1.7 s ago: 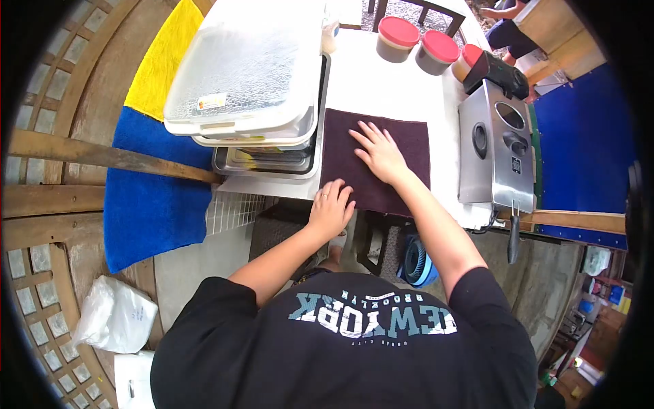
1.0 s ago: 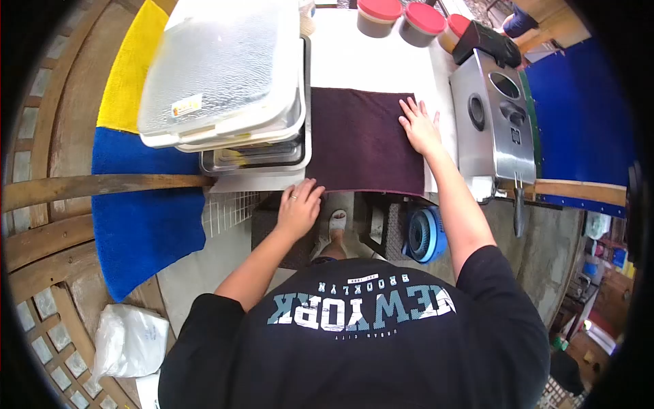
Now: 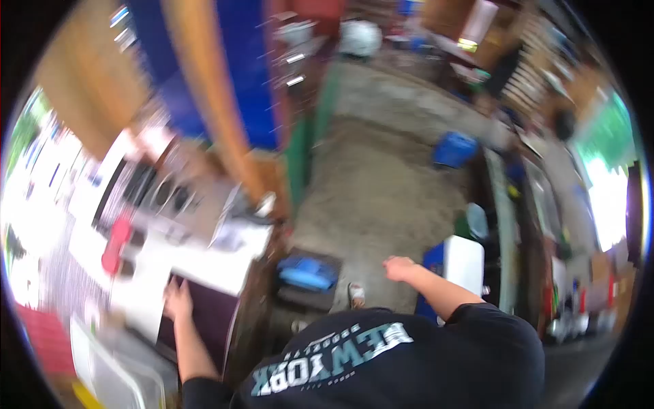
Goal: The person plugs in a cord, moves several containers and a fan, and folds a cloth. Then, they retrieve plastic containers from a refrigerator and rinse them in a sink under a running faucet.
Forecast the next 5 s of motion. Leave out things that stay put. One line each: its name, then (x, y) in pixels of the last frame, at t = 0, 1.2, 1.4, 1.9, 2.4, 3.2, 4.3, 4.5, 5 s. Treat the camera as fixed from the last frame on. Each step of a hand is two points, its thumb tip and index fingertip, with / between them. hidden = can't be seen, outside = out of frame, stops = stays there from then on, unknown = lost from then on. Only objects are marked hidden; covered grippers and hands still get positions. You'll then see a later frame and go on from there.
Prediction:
clear lidded plastic container with pale food: hidden hidden hidden hidden hidden hidden (544, 384) (548, 372) (558, 316)
left hand: (183, 283)/(172, 278) (417, 212)/(414, 211) (460, 202)/(457, 200) (483, 272)/(482, 271) (513, 336)/(512, 337) (545, 323)/(542, 322) (556, 365)/(551, 361) (555, 360)/(551, 356) (559, 306)/(556, 299)
right hand: (386, 277)/(385, 269) (575, 345)/(578, 343) (572, 349)/(575, 347) (556, 380)/(562, 386) outside (549, 404)/(546, 403) outside/(533, 406) (541, 399)/(541, 395) (563, 377)/(564, 381)

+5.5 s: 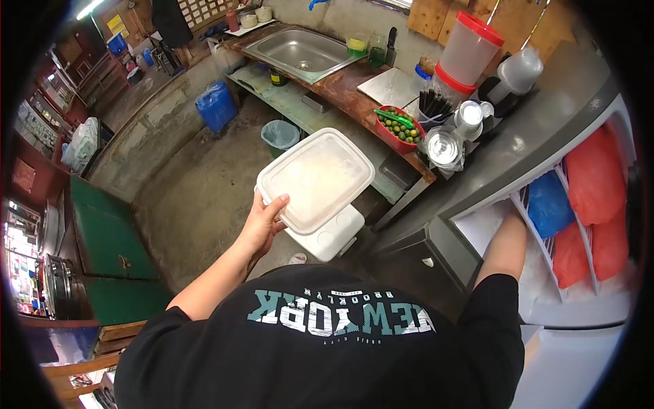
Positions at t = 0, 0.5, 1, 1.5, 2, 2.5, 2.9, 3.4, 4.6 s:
clear lidded plastic container with pale food: (316, 180) (325, 170) (325, 175) (217, 146) (199, 71) (249, 23) (281, 34) (292, 46) (293, 50)
clear lidded plastic container: hidden hidden (510, 230) (505, 259) (424, 158) (320, 56) (320, 59) (334, 71) (321, 60)
left hand: (286, 195)/(276, 179) (293, 182)/(291, 176) (292, 183)/(293, 175) (192, 159)/(199, 156) (184, 76)/(186, 79) (248, 28)/(238, 19) (274, 31)/(270, 34) (285, 43)/(281, 47) (236, 48)/(237, 48)
right hand: (538, 181)/(538, 183) (540, 212)/(537, 211) (522, 251)/(515, 252) (498, 302)/(491, 301) (422, 211)/(411, 212) (322, 58)/(319, 63) (321, 58)/(317, 61) (328, 76)/(325, 79) (298, 67)/(301, 66)

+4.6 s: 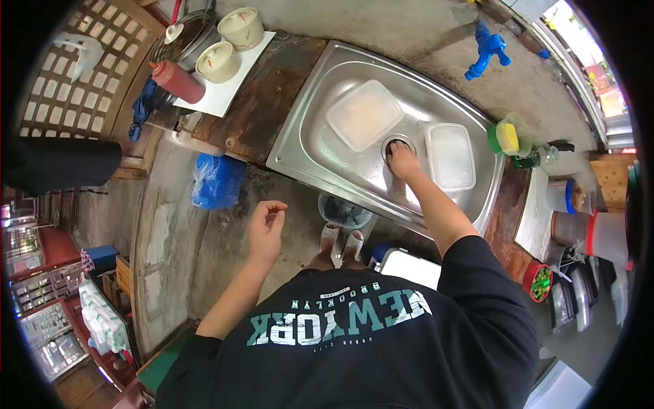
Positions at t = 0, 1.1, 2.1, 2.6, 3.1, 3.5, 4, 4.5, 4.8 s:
clear lidded plastic container with pale food: (365, 115) (365, 115) (365, 115) (365, 115) (365, 115) (365, 115) (368, 119) (394, 125) (420, 130)
clear lidded plastic container: (450, 156) (450, 156) (450, 156) (450, 156) (450, 156) (450, 156) (450, 157) (469, 162) (469, 162)
blue faucet handle: (498, 50) (498, 50) (498, 50) (498, 50) (498, 45) (509, 59) stops
left hand: (282, 211)/(283, 207) (298, 261)/(300, 255) (228, 304)/(229, 301) (235, 284)/(235, 279) (268, 261)/(267, 252) (317, 198)/(318, 190) (347, 115)/(334, 107) (364, 122)/(362, 123) (389, 128)/(386, 128)
right hand: (392, 156)/(392, 149) (391, 155)/(389, 151) (330, 219)/(331, 214) (456, 41)/(443, 46) (491, 61)/(481, 66) (433, 91)/(429, 86) (454, 183)/(465, 185) (436, 161)/(439, 160) (436, 153)/(440, 151)

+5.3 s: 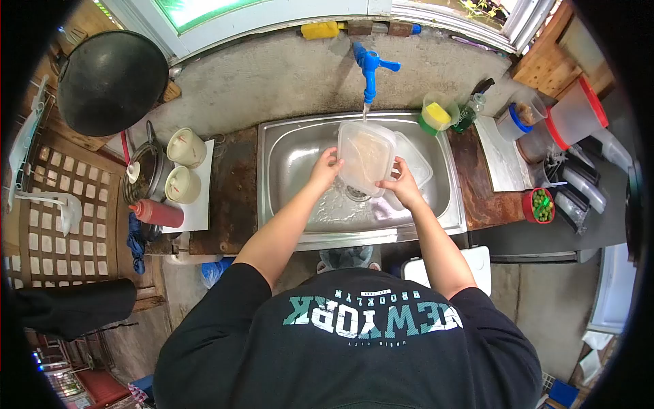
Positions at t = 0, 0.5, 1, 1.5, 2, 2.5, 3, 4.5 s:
clear lidded plastic container with pale food: (366, 156) (373, 146) (344, 139) (377, 156) (341, 170) (335, 173) (340, 181) (340, 181)
clear lidded plastic container: (413, 162) (413, 162) (413, 162) (413, 162) (395, 162) (386, 163) (365, 159) (386, 143)
left hand: (343, 161)/(338, 150) (346, 148)/(343, 139) (320, 146)/(317, 141) (350, 151)/(346, 149) (316, 169)/(312, 167) (317, 169)/(309, 165) (338, 159)/(331, 159) (358, 147)/(354, 138)
right hand: (378, 185)/(391, 159) (386, 178)/(398, 146) (366, 159)/(369, 132) (395, 176)/(394, 165) (412, 172)/(417, 178) (410, 182)/(408, 185) (392, 177)/(389, 180) (401, 158)/(405, 144)

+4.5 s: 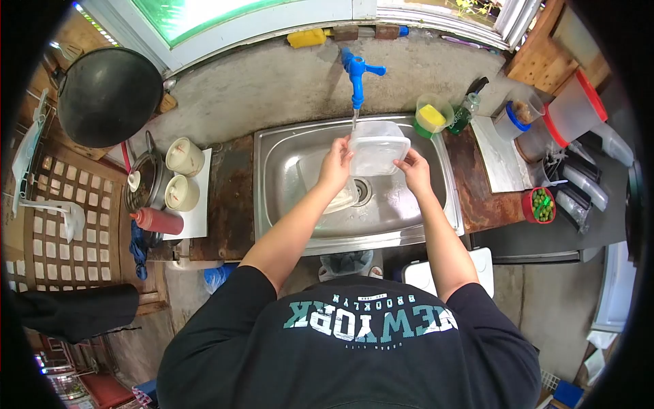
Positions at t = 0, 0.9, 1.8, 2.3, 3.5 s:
clear lidded plastic container with pale food: (333, 186) (333, 186) (329, 177) (335, 192) (402, 262)
clear lidded plastic container: (378, 148) (381, 157) (374, 169) stops
blue faucet handle: (371, 69) (371, 69) (371, 69) (372, 70) (421, 114)
left hand: (350, 152)/(346, 143) (356, 150)/(350, 141) (347, 207)/(342, 169) (362, 74)/(368, 58) (391, 263)/(386, 235)
right hand: (394, 162)/(399, 148) (395, 163)/(407, 152) (388, 167)/(397, 156) (437, 225)/(441, 215) (468, 402)/(471, 401)

